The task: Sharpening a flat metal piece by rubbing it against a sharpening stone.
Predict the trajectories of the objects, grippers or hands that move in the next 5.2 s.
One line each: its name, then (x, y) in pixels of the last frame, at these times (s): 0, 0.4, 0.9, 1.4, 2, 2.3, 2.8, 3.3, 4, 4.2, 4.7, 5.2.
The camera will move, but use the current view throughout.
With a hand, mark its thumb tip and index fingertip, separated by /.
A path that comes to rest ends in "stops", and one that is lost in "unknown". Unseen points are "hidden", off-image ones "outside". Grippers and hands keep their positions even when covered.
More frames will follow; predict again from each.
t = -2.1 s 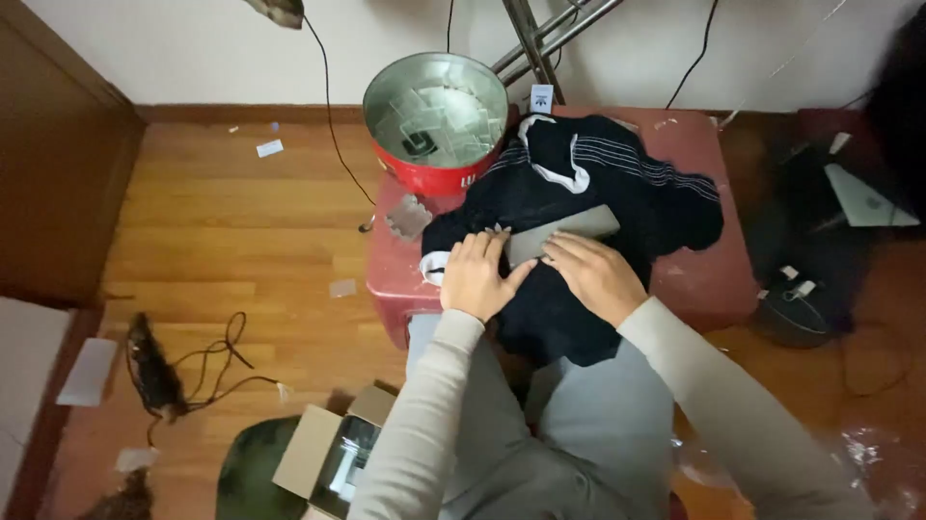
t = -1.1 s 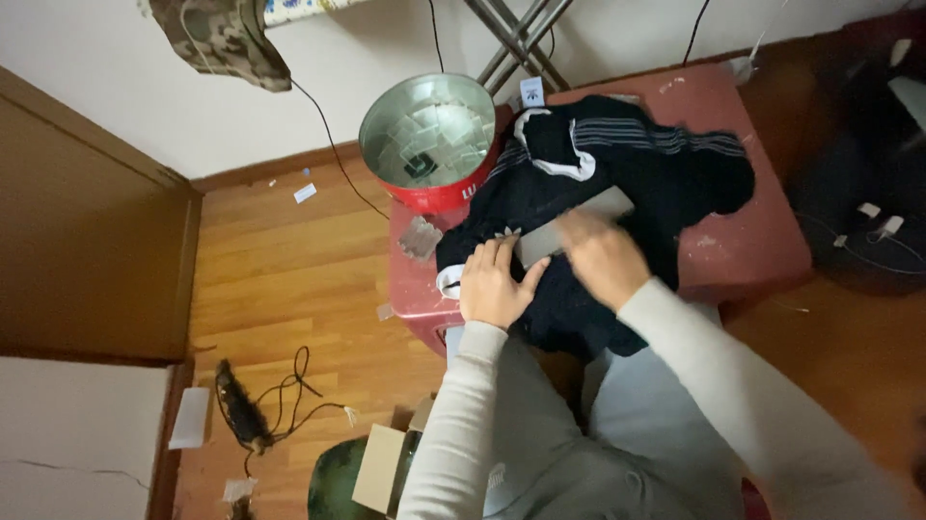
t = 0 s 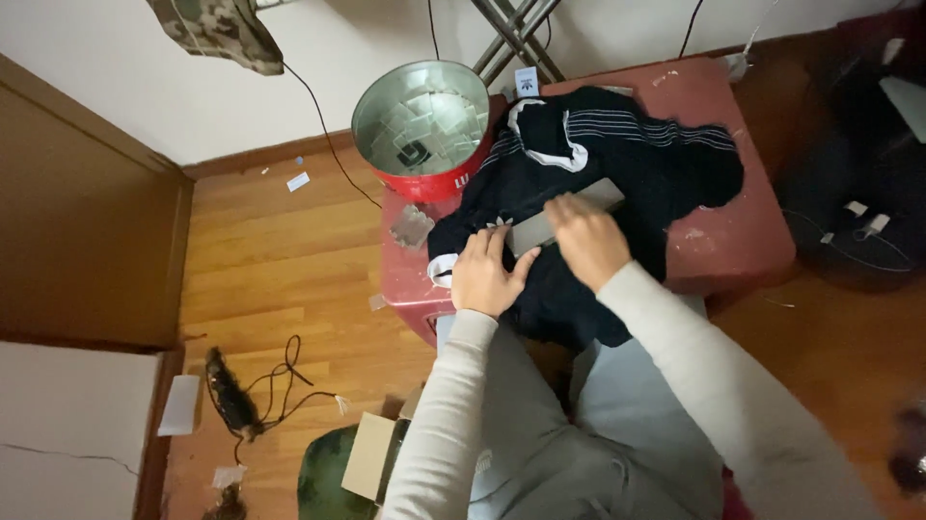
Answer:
small flat square piece: (558, 211) (542, 229) (543, 223) (537, 227) (555, 214) (566, 204) (569, 200) (564, 210) (562, 222) (588, 203) (583, 206) (579, 211)
right hand: (560, 219)/(551, 202) (538, 237)/(525, 221) (542, 236)/(527, 221) (533, 235)/(520, 221) (551, 224)/(540, 207) (564, 207)/(554, 194) (568, 207)/(557, 194) (561, 217)/(549, 203) (560, 229)/(545, 218) (581, 209)/(573, 199) (577, 207)/(571, 198) (572, 215)/(567, 202)

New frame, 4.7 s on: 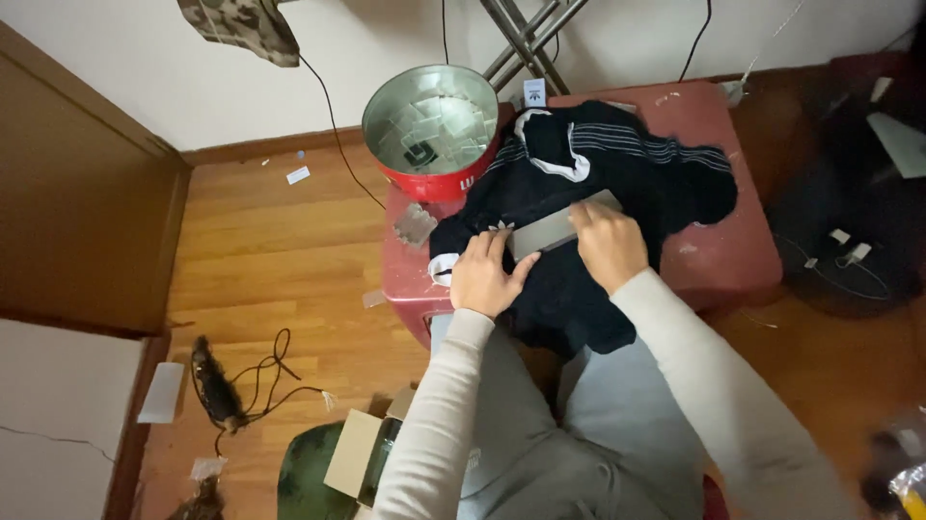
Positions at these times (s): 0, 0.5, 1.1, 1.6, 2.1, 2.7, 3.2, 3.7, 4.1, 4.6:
small flat square piece: (583, 215) (579, 219) (586, 210) (567, 227) (560, 231) (572, 224) (553, 230) (555, 228) (566, 214) (557, 220)
right hand: (578, 216)/(572, 207) (572, 223)/(568, 210) (580, 213)/(571, 207) (563, 234)/(552, 225) (556, 238)/(546, 227) (570, 229)/(555, 217) (550, 234)/(539, 222) (553, 234)/(543, 223) (565, 217)/(557, 205) (557, 224)/(546, 213)

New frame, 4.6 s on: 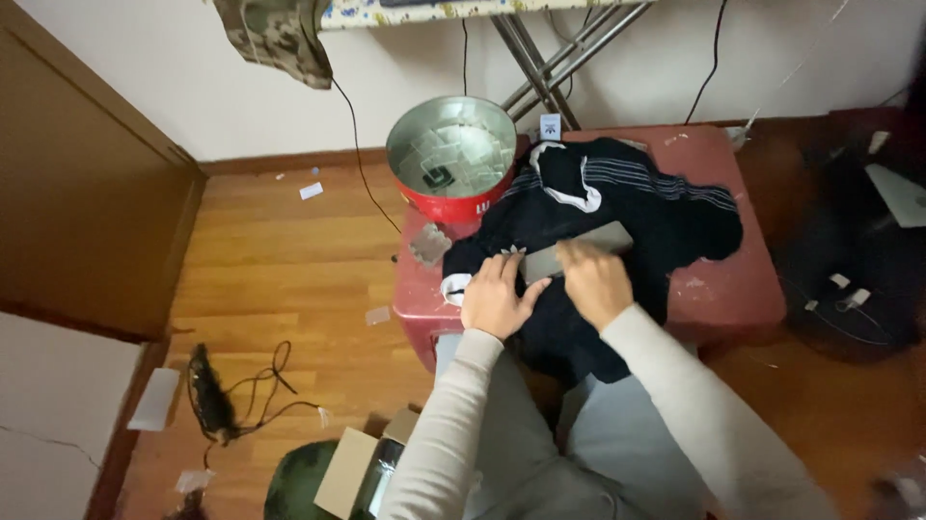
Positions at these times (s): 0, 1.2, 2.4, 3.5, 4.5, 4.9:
small flat square piece: (569, 253) (585, 244) (561, 261) (558, 261) (581, 227) (600, 238)
gray rectangular sharpening stone: (576, 253) (575, 253) (572, 249) (572, 250) (566, 252) (559, 261)
right hand: (569, 257)/(559, 246) (578, 246)/(577, 237) (555, 268)/(545, 256) (555, 268)/(541, 255) (579, 232)/(574, 218) (611, 241)/(599, 233)

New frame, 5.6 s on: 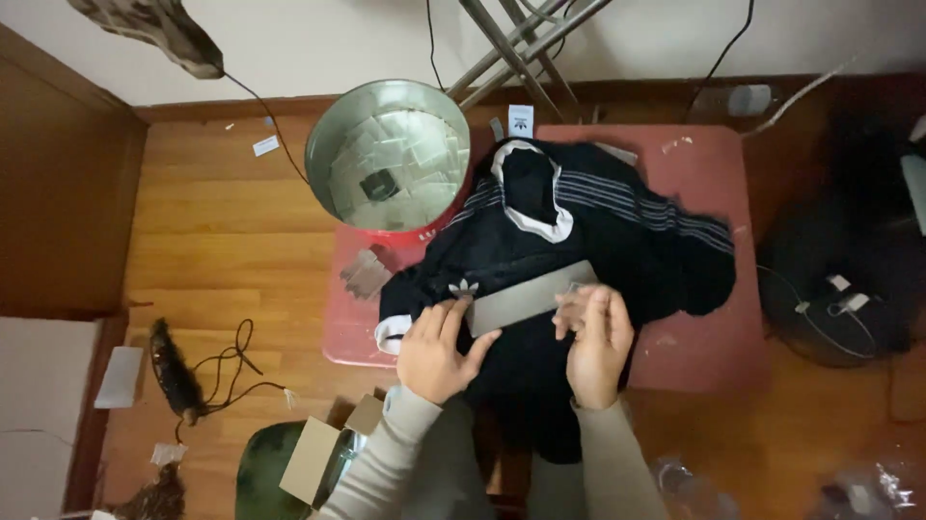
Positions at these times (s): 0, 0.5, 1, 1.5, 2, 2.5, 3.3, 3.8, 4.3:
small flat square piece: (574, 295) (594, 276) (625, 272) (589, 255) (596, 287) (588, 286) (562, 298) (544, 301) (541, 307)
gray rectangular sharpening stone: (534, 298) (547, 281) (527, 272) (521, 274) (540, 293) (548, 288) (557, 286) stops
left hand: (500, 329)/(469, 298) (516, 310)/(489, 281) (488, 314)/(459, 277) (487, 314)/(478, 265) (502, 326)/(496, 278) (509, 326)/(504, 275) stops
right hand: (606, 291)/(578, 289) (602, 262)/(586, 262) (596, 280)/(626, 257) (593, 262)/(608, 227) (595, 296)/(603, 279) (547, 314)/(574, 280) (544, 308)/(570, 287) (530, 307)/(553, 300) (529, 310)/(549, 303)

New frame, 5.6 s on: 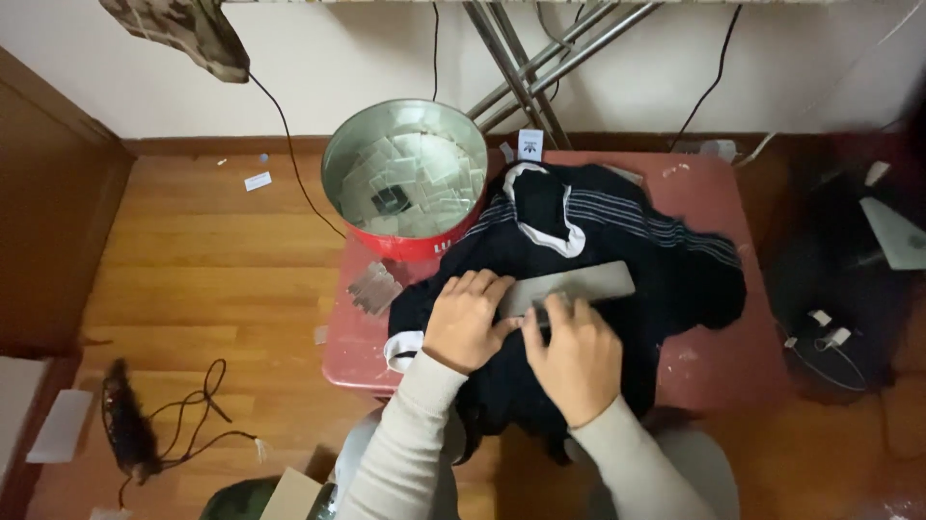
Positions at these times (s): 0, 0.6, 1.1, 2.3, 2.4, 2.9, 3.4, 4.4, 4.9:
small flat square piece: (540, 312) (543, 312) (552, 306) (555, 301) (554, 301) (559, 296) (557, 296) (562, 288) (562, 286)
right hand: (527, 312)/(551, 308) (531, 313)/(552, 308) (540, 306)/(560, 303) (541, 299)/(564, 302) (542, 299)/(564, 301) (547, 295)/(570, 293) (544, 296)/(568, 298) (548, 288)/(571, 287) (550, 287)/(570, 286)

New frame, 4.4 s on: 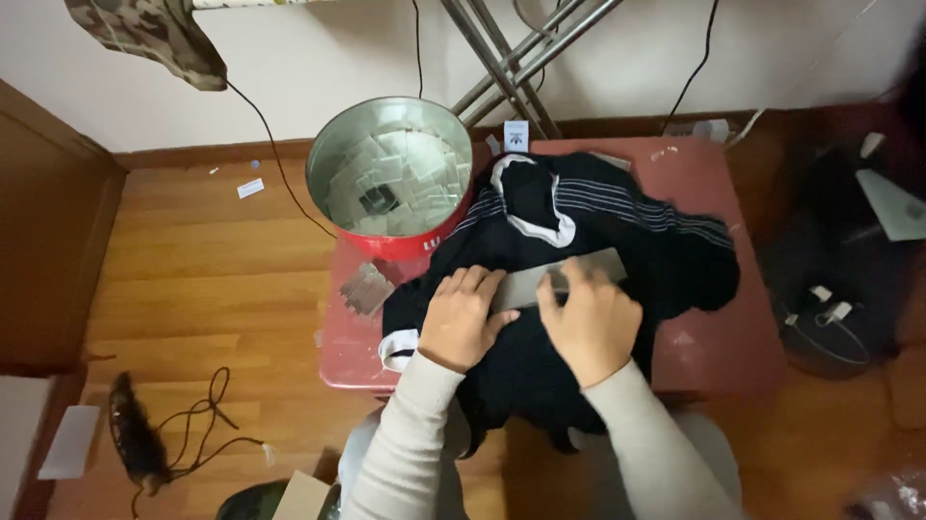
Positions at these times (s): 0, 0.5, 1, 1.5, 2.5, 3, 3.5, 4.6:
small flat square piece: (557, 280) (556, 279) (559, 278) (559, 276) (557, 282) (549, 292) (544, 297) (567, 280)
right hand: (543, 281)/(566, 279) (544, 280)/(565, 278) (548, 278)/(570, 275) (550, 277)/(570, 275) (542, 281)/(566, 281) (536, 292)/(558, 291) (530, 298)/(551, 297) (551, 274)/(575, 282)

